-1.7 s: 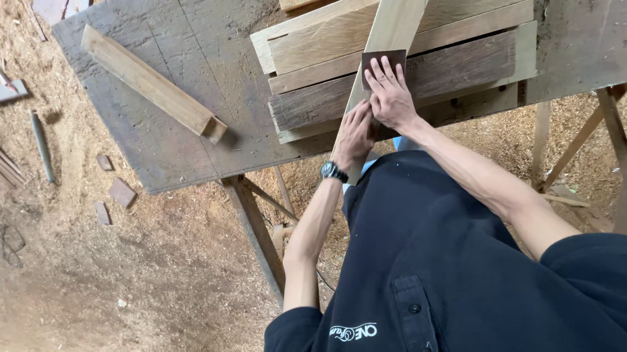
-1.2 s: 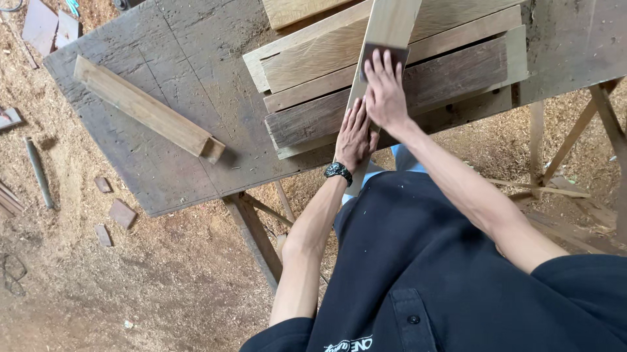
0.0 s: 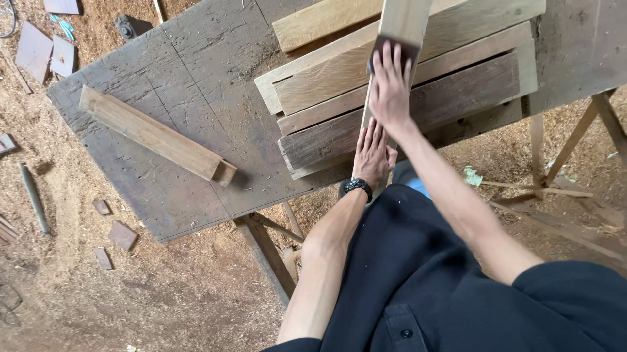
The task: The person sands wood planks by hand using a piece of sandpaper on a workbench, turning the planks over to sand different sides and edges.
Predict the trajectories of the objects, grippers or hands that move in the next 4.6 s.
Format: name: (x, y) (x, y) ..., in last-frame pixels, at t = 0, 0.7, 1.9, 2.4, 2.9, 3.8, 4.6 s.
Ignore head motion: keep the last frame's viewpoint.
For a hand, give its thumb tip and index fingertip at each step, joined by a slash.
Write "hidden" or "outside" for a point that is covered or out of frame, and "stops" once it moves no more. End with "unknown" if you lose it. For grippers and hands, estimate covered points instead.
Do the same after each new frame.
dark brown sandpaper piece: (394, 56) (396, 13) (390, 62) (388, 64) (395, 38) (411, 15) (417, 46)
left hand: (391, 150)/(383, 121) (393, 135)/(389, 107) (394, 138)/(391, 114) (391, 144)/(392, 115) (393, 138)/(394, 108) stops
right hand: (374, 70)/(377, 46) (379, 39)/(380, 14) (373, 78)/(375, 55) (372, 77)/(372, 54) (379, 57)/(379, 32) (393, 41)/(394, 14) (400, 64)/(404, 38)

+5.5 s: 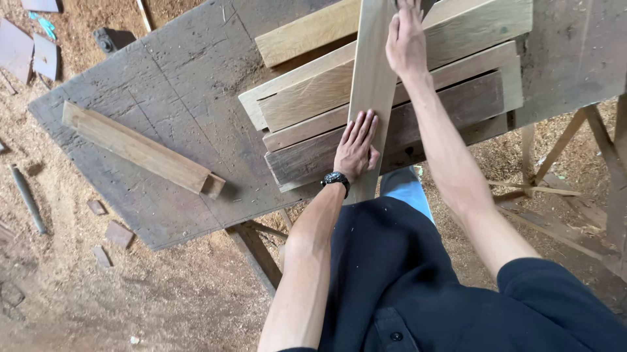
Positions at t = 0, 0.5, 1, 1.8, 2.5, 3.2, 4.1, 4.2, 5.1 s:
dark brown sandpaper piece: (413, 6) (410, 8) (404, 20) (412, 1) (413, 10) (399, 29) (399, 23) (387, 71) (397, 7)
right hand: (398, 21)/outside (392, 26)/outside (389, 39)/(395, 12) (396, 21)/outside (399, 32)/(399, 6) (386, 50)/(384, 25) (382, 52)/(382, 26) (375, 90)/(373, 67) (379, 39)/(380, 13)

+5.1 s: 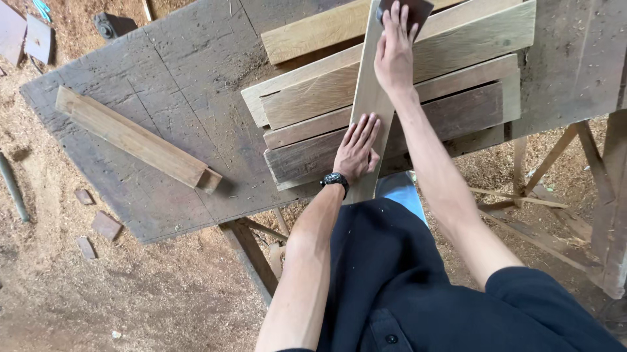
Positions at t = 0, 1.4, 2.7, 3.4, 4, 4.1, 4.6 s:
dark brown sandpaper piece: (404, 14) (390, 73) (412, 14) (387, 83) (379, 89) (382, 60) (373, 64)
right hand: (384, 44)/(387, 18) (376, 96)/(376, 74) (392, 48)/(394, 22) (377, 99)/(377, 77) (368, 104)/(365, 83) (370, 83)/(366, 61) (361, 90)/(359, 68)

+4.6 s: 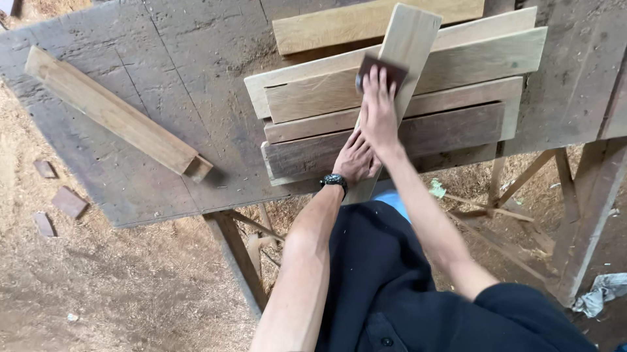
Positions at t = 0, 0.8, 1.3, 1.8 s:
dark brown sandpaper piece: (381, 75) (386, 43) (400, 18) (418, 13)
right hand: (365, 99)/(366, 77) (368, 68)/(370, 43) (380, 44)/(383, 21) (391, 27)/(395, 2)

